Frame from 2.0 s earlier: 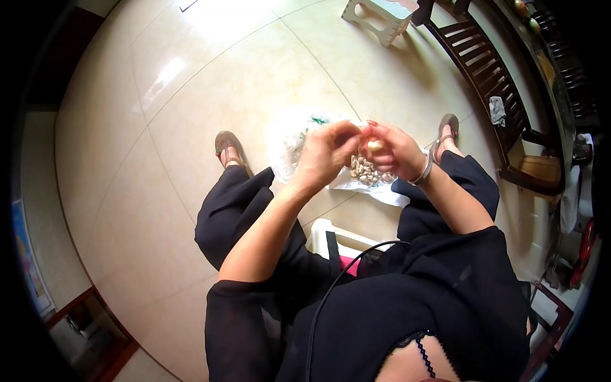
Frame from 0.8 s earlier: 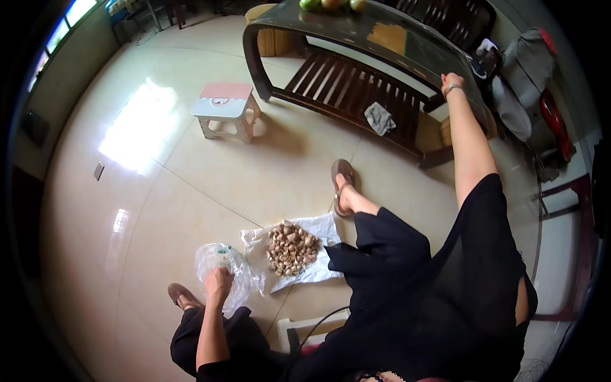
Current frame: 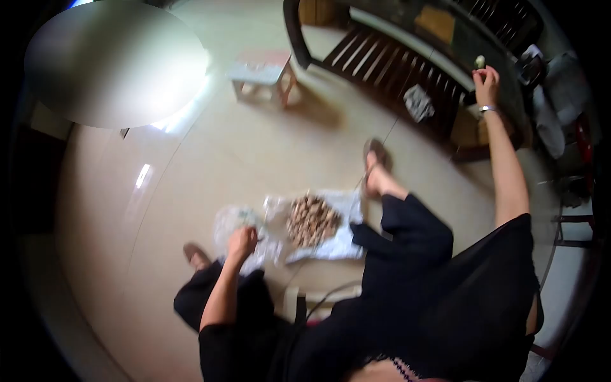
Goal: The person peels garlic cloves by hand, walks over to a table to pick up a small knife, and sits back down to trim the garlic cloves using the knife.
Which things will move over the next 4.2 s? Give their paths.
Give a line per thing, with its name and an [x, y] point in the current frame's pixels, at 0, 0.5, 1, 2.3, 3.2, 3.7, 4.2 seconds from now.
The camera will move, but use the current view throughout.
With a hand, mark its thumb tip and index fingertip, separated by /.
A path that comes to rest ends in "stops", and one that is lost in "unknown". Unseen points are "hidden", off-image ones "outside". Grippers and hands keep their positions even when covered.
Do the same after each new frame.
white plastic stool: [315, 305] [315, 305] [317, 309] hidden hidden hidden [366, 242]
left hand: [257, 233]/[255, 238] [155, 321]/[147, 313] [262, 268]/[258, 263] [308, 204]/[302, 207] [301, 235]/[302, 243] [283, 324]/[291, 329] [211, 266]/[204, 262]
right hand: [474, 72]/[481, 70] [406, 283]/[403, 284] [392, 268]/[391, 266] outside outside outside [311, 30]/[292, 22]

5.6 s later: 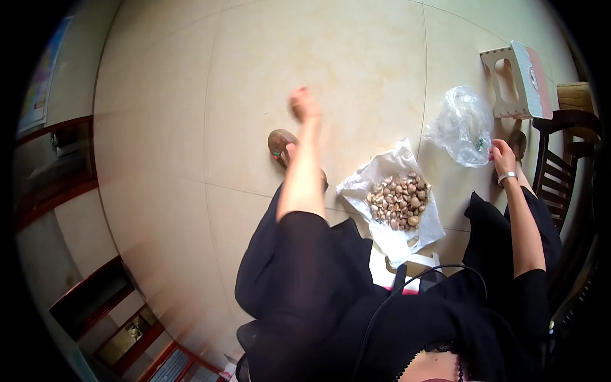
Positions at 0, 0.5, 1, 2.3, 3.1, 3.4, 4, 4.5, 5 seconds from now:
clear plastic bag of peels: [465, 127] [459, 123] [459, 123] [459, 123] [459, 123] [459, 123] [460, 160] [461, 200] [441, 209]
white plastic bag of garlic: [396, 202] [396, 202] [396, 202] [389, 178] stops
pale garlic clove: hidden hidden hidden hidden hidden [447, 182] [508, 192] [491, 215] [490, 249]
left hand: [304, 90]/[306, 90] [269, 108]/[265, 111] [462, 143]/[460, 141] [358, 145]/[354, 141] [409, 182]/[423, 173] [439, 171]/[450, 159] [456, 214]/[463, 214] [435, 245]/[447, 219] [434, 242]/[432, 225]
right hand: [495, 148]/[493, 140] [448, 140]/[457, 115] [436, 177]/[425, 167] [442, 193]/[440, 185] [417, 195]/[420, 186] [447, 191]/[448, 182] [505, 198]/[505, 189] [489, 224]/[494, 211] [488, 255]/[493, 241]

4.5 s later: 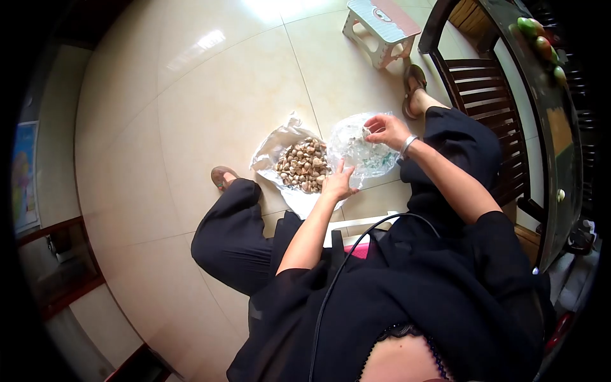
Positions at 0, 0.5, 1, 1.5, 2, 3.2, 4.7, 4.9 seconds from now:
clear plastic bag of peels: [363, 146] [348, 161] [370, 135] stops
pale garlic clove: [367, 132] [371, 154] [351, 173] [350, 160] [370, 136] [383, 123] [383, 132] [382, 132]
left hand: [354, 193]/[353, 166] [349, 189]/[342, 178] [352, 185]/[351, 164] [352, 166]/[352, 157] [371, 141]/[373, 133] [382, 123]/[385, 123] [390, 136]/[388, 140] [388, 137]/[388, 138]
right hand: [369, 140]/[368, 128] [371, 159]/[371, 147] [350, 179]/[360, 166] [359, 153]/[355, 158] [379, 131]/[373, 132] [385, 124]/[387, 120] [385, 124]/[389, 128] [386, 124]/[390, 128]

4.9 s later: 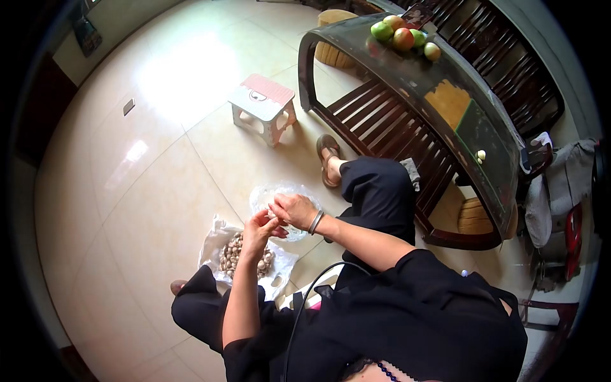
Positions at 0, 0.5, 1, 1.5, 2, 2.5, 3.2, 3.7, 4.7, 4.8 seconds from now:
left hand: [278, 216]/[279, 216] [273, 214]/[276, 212] [278, 218]/[281, 217] [278, 218]/[280, 220] [277, 217]/[278, 211] [271, 216]/[270, 208] [267, 214]/[273, 208] [271, 214]/[268, 210] [271, 215]/[269, 204] [271, 215]/[270, 203]

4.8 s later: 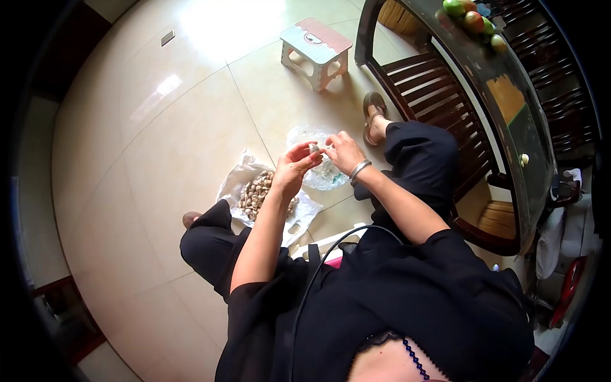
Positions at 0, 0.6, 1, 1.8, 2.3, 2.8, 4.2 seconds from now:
left hand: [313, 154]/[315, 143] [319, 159]/[321, 148] [301, 152]/[302, 145] [237, 202]/[233, 200] [238, 204]/[238, 203] [254, 197]/[254, 194] [261, 191]/[266, 186]
right hand: [327, 148]/[332, 145] [321, 146]/[323, 148] [324, 140]/[324, 144] [302, 157]/[308, 163] [304, 155]/[311, 160] [304, 157]/[310, 161] [281, 200]/[279, 191]

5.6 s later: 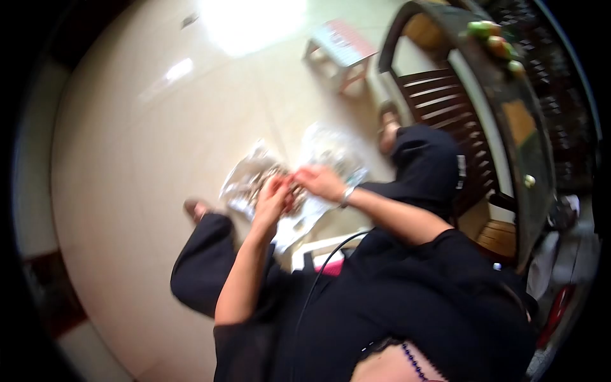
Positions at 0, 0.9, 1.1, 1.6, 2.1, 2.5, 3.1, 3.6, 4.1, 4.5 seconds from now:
brownish garlic clove: [290, 180] [339, 144] [342, 141] [346, 130] [338, 131] [340, 131] [343, 124] [339, 129] [333, 133] [340, 142]
left hand: [288, 182]/[290, 183] [342, 143]/[343, 144] [345, 142]/[347, 143] [344, 125]/[347, 134] [340, 131]/[338, 133] [340, 131]/[338, 132] [339, 120]/[341, 128] [331, 123]/[339, 130] [329, 125]/[336, 135] [338, 139]/[342, 143]
right hand: [297, 178]/[297, 178] [343, 144]/[346, 146] [343, 142]/[348, 144] [350, 130]/[350, 138] [340, 132]/[345, 138] [340, 133]/[345, 138] [344, 127]/[349, 132] [344, 130]/[349, 134] [351, 148]/[356, 144] [351, 143]/[353, 141]

